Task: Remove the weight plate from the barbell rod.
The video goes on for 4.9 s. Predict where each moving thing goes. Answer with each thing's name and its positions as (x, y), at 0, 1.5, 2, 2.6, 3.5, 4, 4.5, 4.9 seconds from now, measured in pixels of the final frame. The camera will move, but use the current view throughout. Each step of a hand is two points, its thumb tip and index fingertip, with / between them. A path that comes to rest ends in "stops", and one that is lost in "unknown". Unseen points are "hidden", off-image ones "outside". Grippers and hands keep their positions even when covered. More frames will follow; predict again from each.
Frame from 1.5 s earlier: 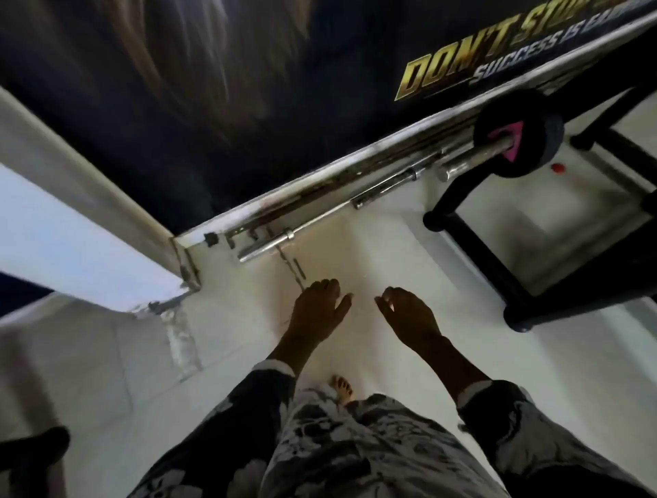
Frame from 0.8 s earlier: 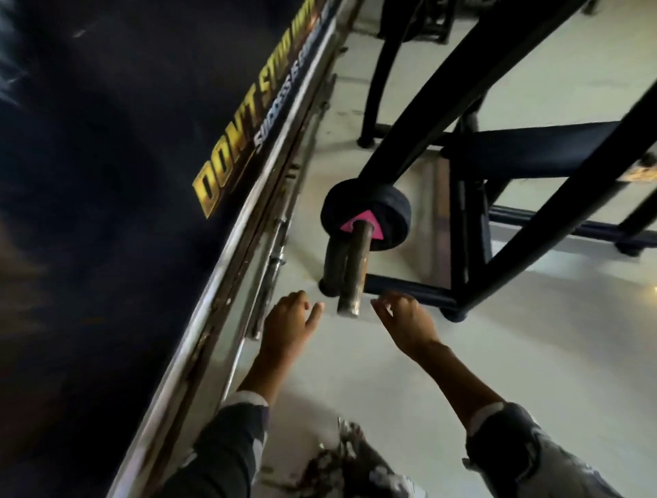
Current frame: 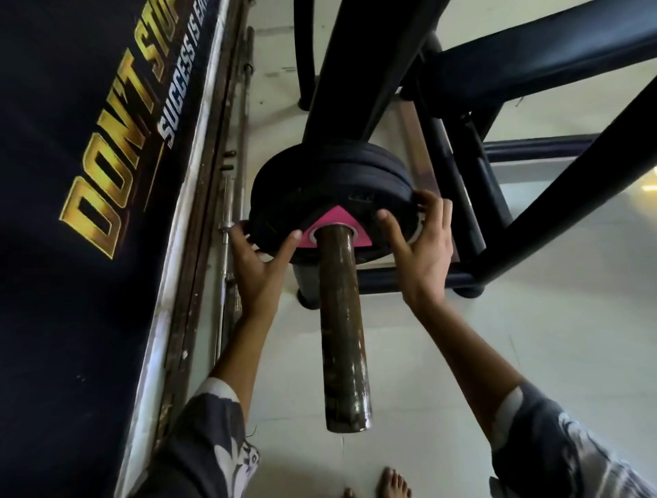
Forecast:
black weight plate with pink triangle: (335, 222) outside hidden hidden outside outside outside outside
right hand: (380, 208)/(411, 190) outside unknown

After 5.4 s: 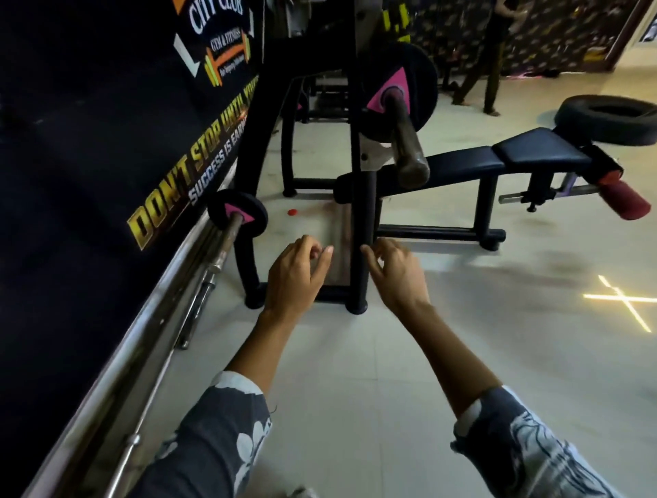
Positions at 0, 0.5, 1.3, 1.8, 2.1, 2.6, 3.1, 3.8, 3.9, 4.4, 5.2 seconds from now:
black weight plate with pink triangle: (238, 214) (238, 214) (236, 210) (227, 224) (209, 274) (188, 259) (385, 211) (421, 168) (418, 164) (406, 123) (396, 98)
left hand: (332, 246)/(318, 256) (170, 236)/(170, 248) (227, 206)/(222, 198) (208, 209)/(200, 201) (187, 255)/(188, 255) (150, 232)/(149, 232) (358, 182)/(346, 174) (400, 127)/(382, 134) (399, 123)/(382, 132) (389, 91)/(379, 92) (381, 65)/(364, 73)
right hand: (364, 244)/(373, 257) (215, 235)/(224, 242) (249, 205)/(256, 201) (247, 220)/(256, 224) (230, 268)/(245, 270) (223, 240)/(239, 254) (435, 178)/(439, 200) (474, 135)/(466, 155) (469, 129)/(461, 151) (441, 95)/(439, 109) (429, 69)/(436, 75)

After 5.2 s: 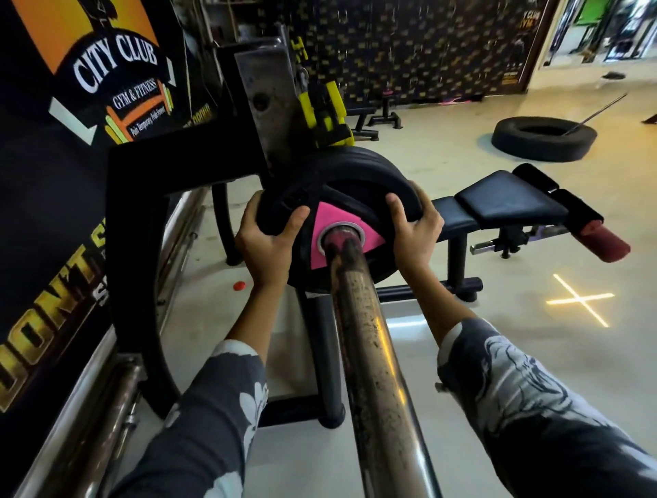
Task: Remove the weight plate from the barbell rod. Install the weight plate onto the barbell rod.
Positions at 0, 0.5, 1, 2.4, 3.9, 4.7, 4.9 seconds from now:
left hand: (302, 200)/(278, 194) (307, 256)/(289, 247) outside outside outside (568, 121)/(566, 125) (531, 115)/(531, 119)
right hand: (389, 189)/(399, 184) (393, 257)/(408, 246) outside outside outside (575, 116)/(574, 120) (538, 111)/(538, 114)

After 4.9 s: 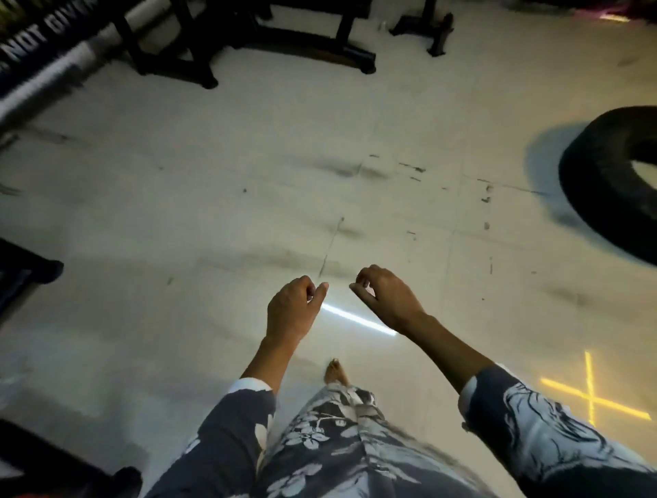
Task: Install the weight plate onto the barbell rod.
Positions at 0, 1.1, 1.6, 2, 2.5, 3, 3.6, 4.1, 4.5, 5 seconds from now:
left hand: (324, 283)/(312, 300) (178, 11)/(178, 25) outside outside outside outside outside outside outside outside
right hand: (353, 283)/(361, 287) (190, 2)/(199, 11) outside outside outside outside outside outside outside outside

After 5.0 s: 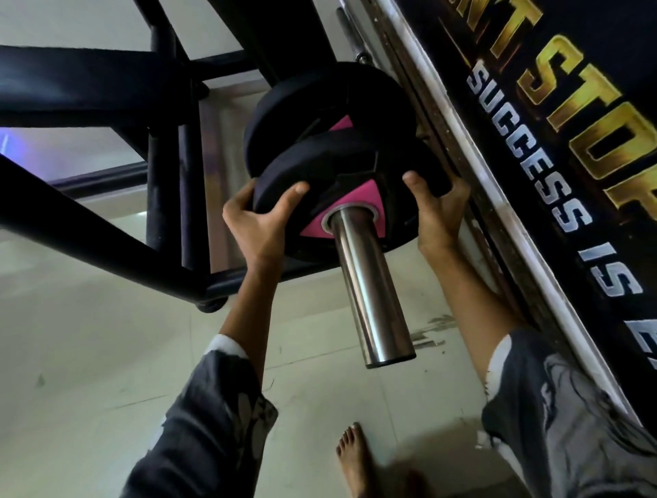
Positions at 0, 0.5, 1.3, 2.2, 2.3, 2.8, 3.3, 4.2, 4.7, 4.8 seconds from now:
black weight plate with pink triangle: (349, 208) (419, 469) hidden hidden hidden hidden hidden hidden hidden hidden
left hand: (306, 180)/(291, 162) outside/(345, 496) unknown
right hand: (398, 166)/(411, 164) outside/(536, 468) unknown

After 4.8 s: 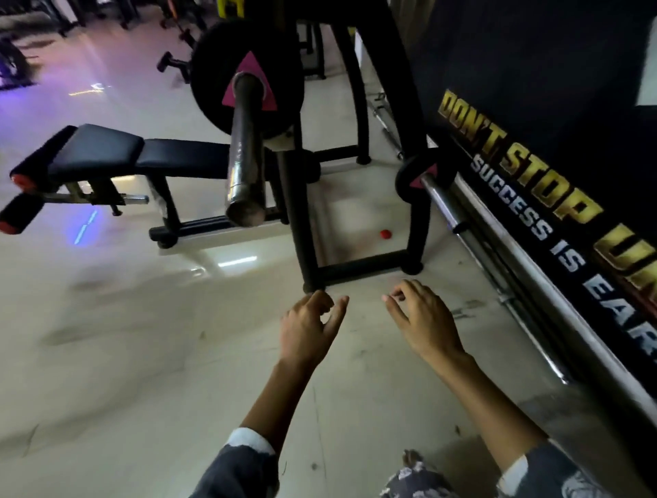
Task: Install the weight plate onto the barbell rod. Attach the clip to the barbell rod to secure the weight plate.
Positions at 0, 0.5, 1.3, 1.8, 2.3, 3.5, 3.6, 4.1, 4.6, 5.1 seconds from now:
black weight plate with pink triangle: (424, 176) (424, 176) (428, 173) (453, 211) (492, 233) (244, 163) (246, 145) (248, 93) (228, 78) (222, 83)
yellow barbell clip: (230, 7) (230, 7) (230, 7) (230, 7) (230, 7) (230, 7) (230, 7) (230, 7) (230, 7) outside
left hand: (347, 297)/(332, 311) (446, 204)/(433, 213) (419, 162)/(418, 154) (436, 202)/(435, 202) (468, 220)/(455, 224) (189, 134)/(185, 144) (189, 114)/(189, 119) (203, 60)/(195, 58) (178, 17)/(190, 24) outside
right hand: (385, 294)/(394, 300) (502, 199)/(508, 207) (444, 163)/(446, 163) (476, 192)/(472, 200) (535, 200)/(522, 213) (272, 117)/(291, 133) (272, 98)/(293, 108) (265, 48)/(287, 49) (209, 21)/(228, 2) (203, 43)/(219, 17)

